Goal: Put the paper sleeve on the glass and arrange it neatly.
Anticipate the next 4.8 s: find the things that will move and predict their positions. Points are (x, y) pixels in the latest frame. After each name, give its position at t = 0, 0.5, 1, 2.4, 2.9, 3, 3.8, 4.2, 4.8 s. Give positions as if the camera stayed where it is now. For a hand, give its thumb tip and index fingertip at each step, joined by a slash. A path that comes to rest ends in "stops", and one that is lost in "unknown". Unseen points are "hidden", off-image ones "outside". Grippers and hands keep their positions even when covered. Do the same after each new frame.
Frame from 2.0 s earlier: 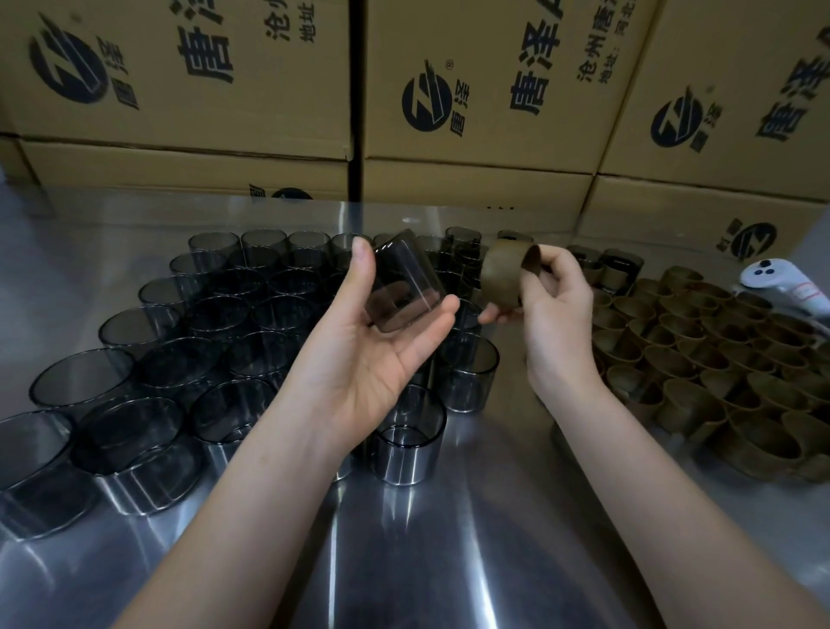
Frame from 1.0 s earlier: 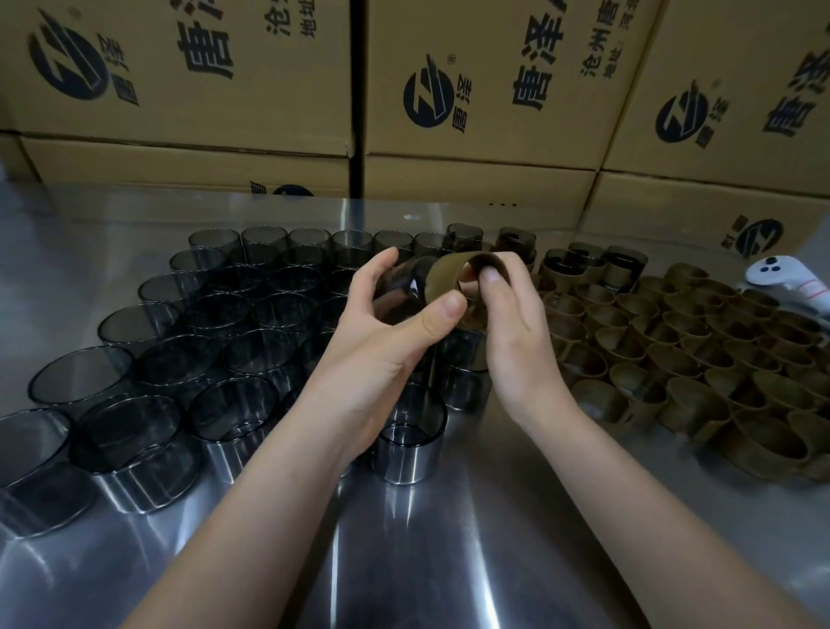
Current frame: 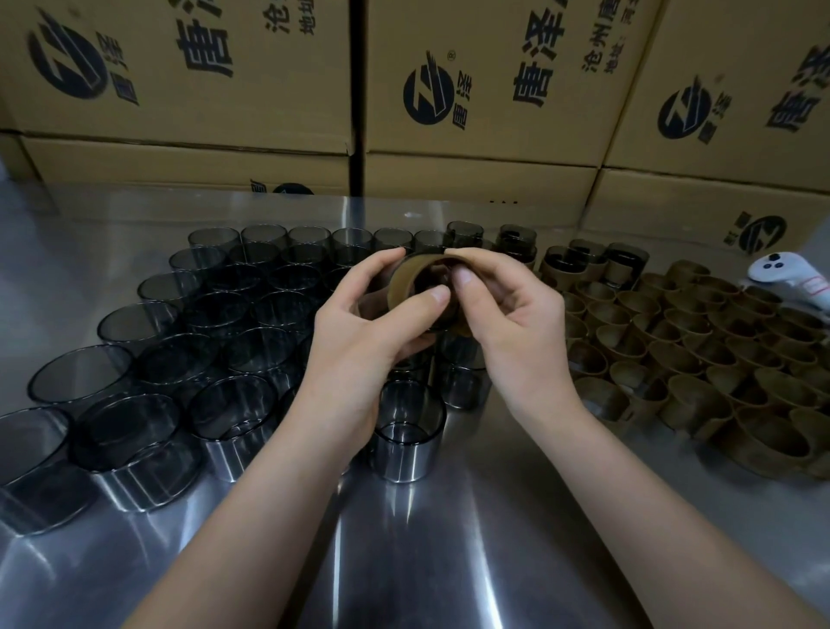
smoky glass cup: (412, 296) (418, 301) (432, 294) (438, 299) (435, 334) (437, 339) (443, 354) (450, 357) (453, 351)
brown paper sleeve: (425, 291) (427, 296) (429, 290) (438, 297) (434, 308) (438, 312) (442, 338) (447, 340) (453, 346)
left hand: (439, 300)/(417, 254) (439, 302)/(424, 260) (436, 277)/(421, 249) (417, 280)/(427, 254) (426, 272)/(445, 277) (413, 251)/(453, 297) (404, 259)/(437, 311) (412, 257)/(440, 315) (393, 247)/(462, 314)
right hand: (461, 274)/(449, 248) (454, 277)/(452, 259) (474, 255)/(432, 267) (465, 264)/(435, 261) (465, 256)/(439, 276) (461, 260)/(438, 281) (451, 251)/(443, 301) (453, 249)/(446, 306) (517, 247)/(455, 292)

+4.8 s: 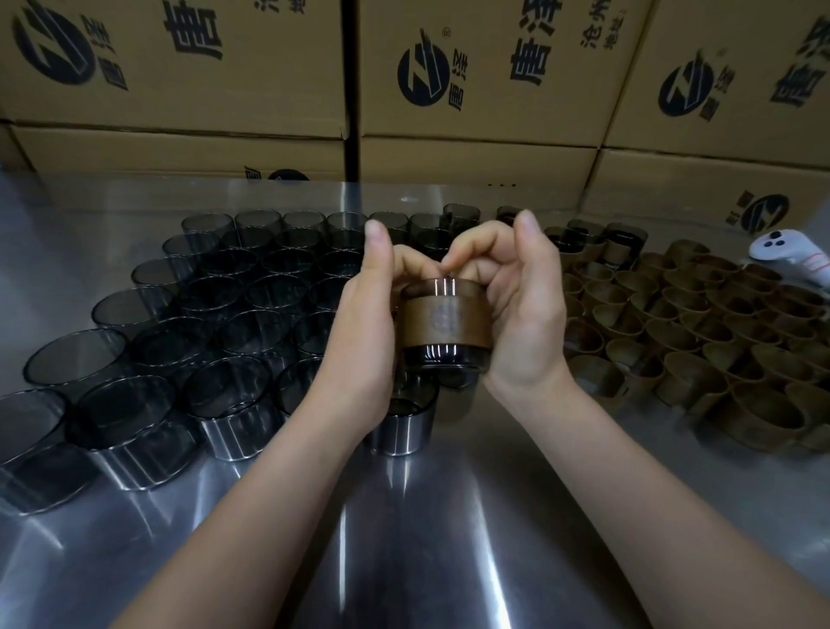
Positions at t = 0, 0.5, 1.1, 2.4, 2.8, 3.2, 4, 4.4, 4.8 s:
smoky glass cup: (445, 327) (465, 297) (433, 271) (382, 266) (450, 237) (511, 274) (492, 284) (486, 271) (478, 258)
brown paper sleeve: hidden hidden hidden (359, 259) (429, 231) (500, 273) (485, 291) (477, 279) (470, 266)
smoky glass with brown sleeve: (460, 218) (460, 218) (460, 218) (460, 218) (460, 218) (460, 218) (460, 218) (460, 218) (443, 204)
smoky glass with brown sleeve: hidden hidden hidden (481, 255) (481, 255) (481, 255) (481, 255) (480, 249) (471, 239)
left hand: (382, 222)/(454, 290) (510, 308)/(459, 249) (481, 305)/(438, 216) (386, 238)/(409, 234) (389, 244)/(406, 219) (420, 287)/(450, 288) (439, 311)/(464, 317) stops
right hand: (508, 221)/(445, 267) (550, 228)/(485, 246) (505, 223)/(464, 240) (399, 280)/(384, 305) (475, 231)/(457, 260) (513, 257)/(517, 267) (489, 285)/(495, 273) (495, 293)/(488, 276) (488, 283)/(483, 251)

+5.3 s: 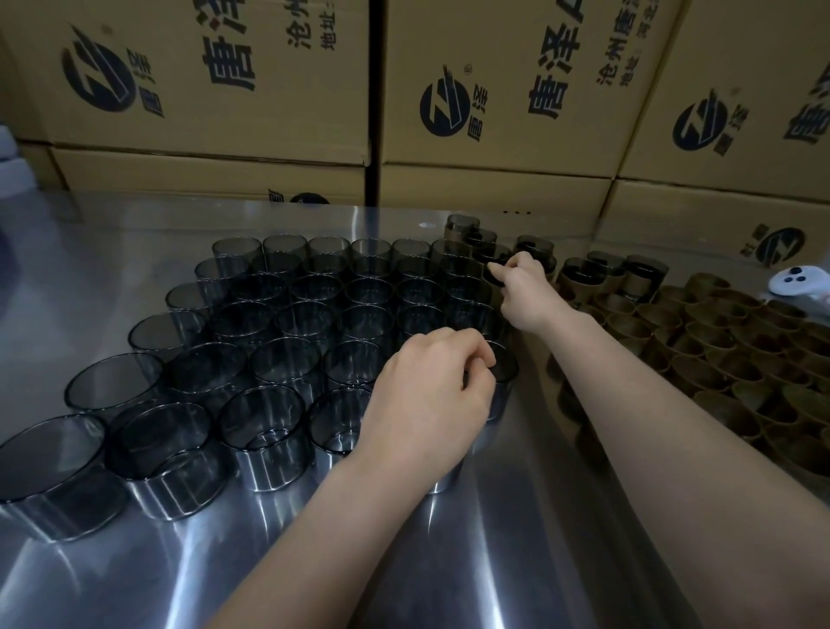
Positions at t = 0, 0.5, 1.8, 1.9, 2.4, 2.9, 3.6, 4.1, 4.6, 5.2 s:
brown paper sleeve: (497, 287) (517, 293) (517, 293) (517, 293) (517, 293) (517, 293) (517, 293) (517, 293) hidden hidden
smoky glass cup: (499, 381) (499, 381) (515, 333) (515, 328) (498, 323) (479, 323) (468, 317) (450, 306) (436, 297) (429, 304)
brown paper sleeve: hidden hidden hidden hidden hidden hidden (552, 320) (548, 290) (533, 278) (506, 301)
left hand: (473, 351)/(493, 358) (485, 361)/(495, 367) (548, 393)/(505, 298) (542, 395)/(499, 287) (518, 370)/(493, 270) (500, 357)/(469, 263) (491, 350)/(441, 262) (490, 335)/(448, 266) (473, 329)/(428, 253) (465, 333)/(428, 260)
right hand: (513, 302)/(495, 261) (522, 283)/(493, 280) (522, 291)/(487, 303) (526, 278)/(489, 303) (520, 272)/(469, 321) (573, 270)/(561, 266) (553, 301)/(551, 321) (557, 272)/(552, 280) (571, 242)/(541, 249) (527, 254)/(489, 282)

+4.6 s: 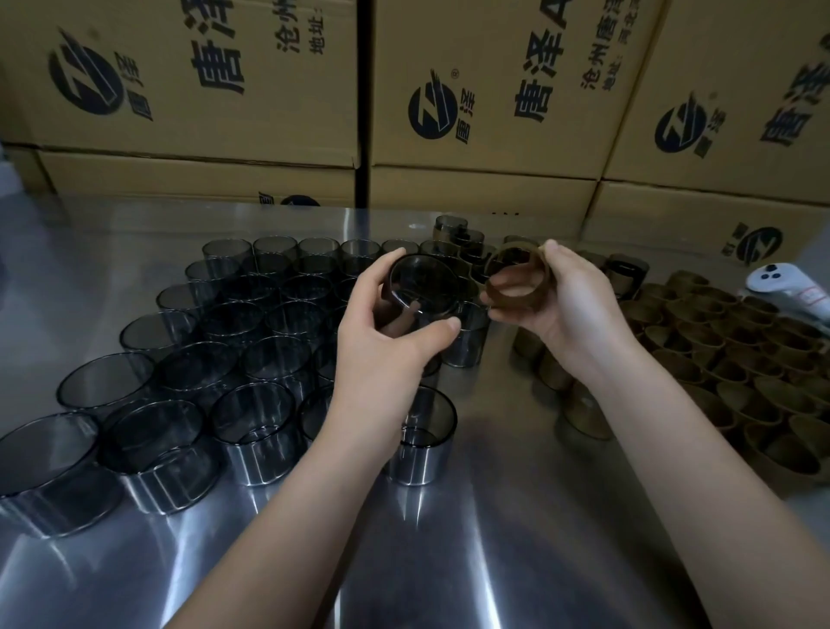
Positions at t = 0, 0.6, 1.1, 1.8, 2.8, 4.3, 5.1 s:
smoky glass cup: (419, 293) (413, 300) (408, 300) (423, 312) (431, 306) (440, 295) (444, 291)
brown paper sleeve: (516, 276) (490, 298) (472, 281) (460, 287) (445, 299) (444, 288) (447, 285)
left hand: (457, 325)/(413, 252) (449, 329)/(413, 259) (449, 315)/(410, 262) (421, 267)/(436, 263) (441, 297)/(420, 261) (423, 281)/(426, 270) (422, 282)/(417, 250)
right hand: (552, 241)/(523, 248) (509, 253)/(473, 280) (486, 267)/(458, 278) (479, 262)/(448, 271) (474, 272)/(441, 285) (476, 267)/(423, 282) (488, 265)/(433, 267)

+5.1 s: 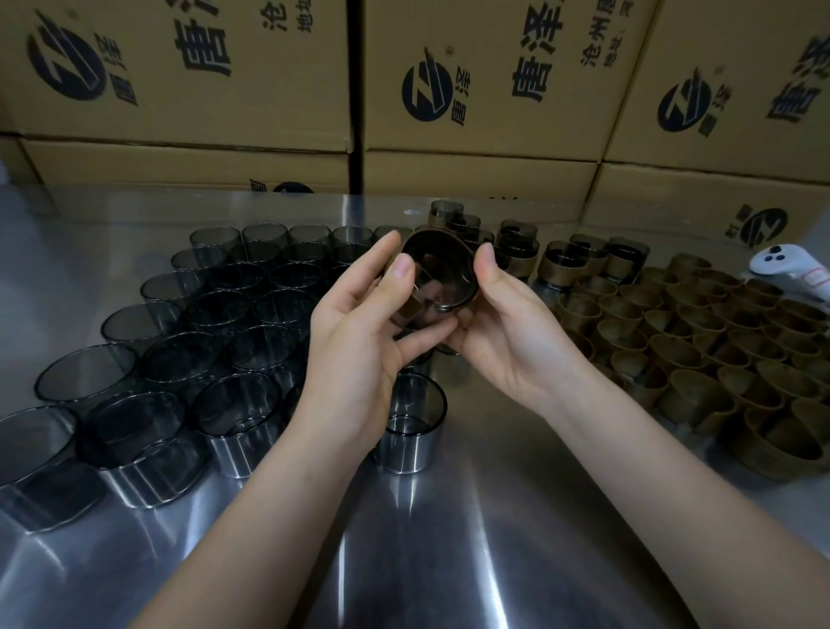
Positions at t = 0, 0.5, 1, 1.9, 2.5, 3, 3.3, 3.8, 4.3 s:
smoky glass cup: (433, 276) (438, 275) (456, 332) (459, 362) (462, 367) (446, 344) (438, 336) (460, 365) (459, 366)
brown paper sleeve: (436, 270) (438, 276) (444, 319) (457, 350) (461, 354) (446, 344) (438, 336) (460, 363) (459, 368)
left hand: (408, 266)/(405, 234) (398, 262)/(409, 239) (422, 274)/(451, 267) (401, 255)/(416, 356) (411, 261)/(418, 361) (369, 252)/(411, 344) (398, 241)/(413, 343) (452, 282)/(451, 357) (436, 279)/(444, 369)
right hand: (479, 248)/(422, 251) (484, 245)/(430, 247) (488, 257)/(457, 285) (478, 255)/(474, 305) (465, 249)/(466, 308) (482, 261)/(435, 261) (464, 274)/(425, 292) (454, 286)/(437, 334) (452, 281)/(425, 339)

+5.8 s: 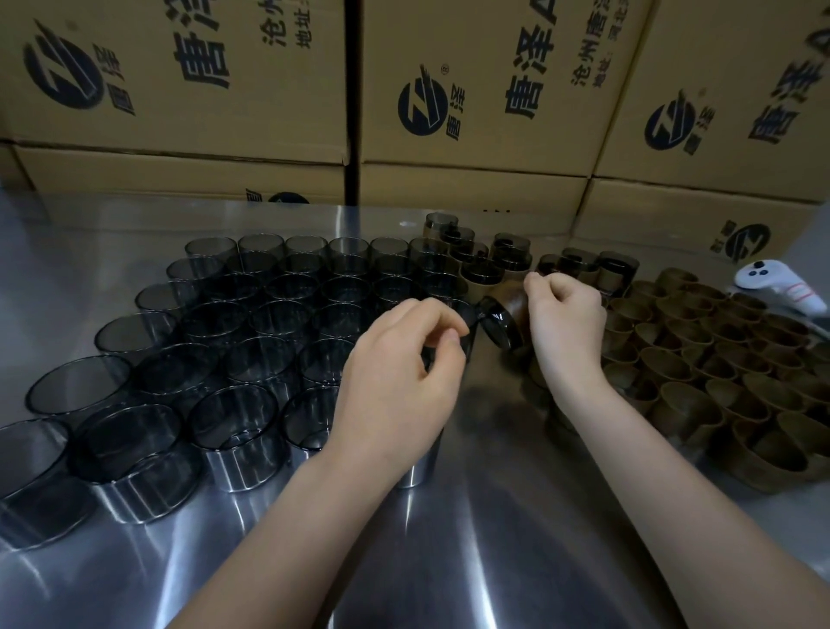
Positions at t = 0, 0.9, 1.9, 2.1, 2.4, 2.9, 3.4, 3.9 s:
smoky glass cup: (507, 318) (496, 320) (492, 309) (493, 307) (496, 308) (496, 308) (496, 308) hidden
brown paper sleeve: (514, 313) (499, 326) (489, 319) (489, 318) (496, 318) (496, 318) (496, 318) hidden
smoky glass cup: (418, 467) (418, 467) (420, 442) (422, 437) (463, 418) (454, 344) (409, 315) (405, 312)
brown paper sleeve: hidden hidden hidden hidden (534, 322) (534, 320) (550, 272) (466, 263)
left hand: (449, 332)/(469, 337) (459, 352)/(470, 358) (443, 466)/(437, 397) (452, 467)/(440, 404) (514, 427)/(490, 362) (434, 291)/(460, 299) (376, 266)/(424, 288) (407, 287)/(402, 262)
right hand: (536, 273)/(528, 313) (489, 299)/(493, 311) (482, 308)/(496, 274) (500, 297)/(508, 266) (528, 310)/(526, 311) (533, 315)/(530, 320) (540, 270)/(546, 274) (461, 285)/(490, 223)

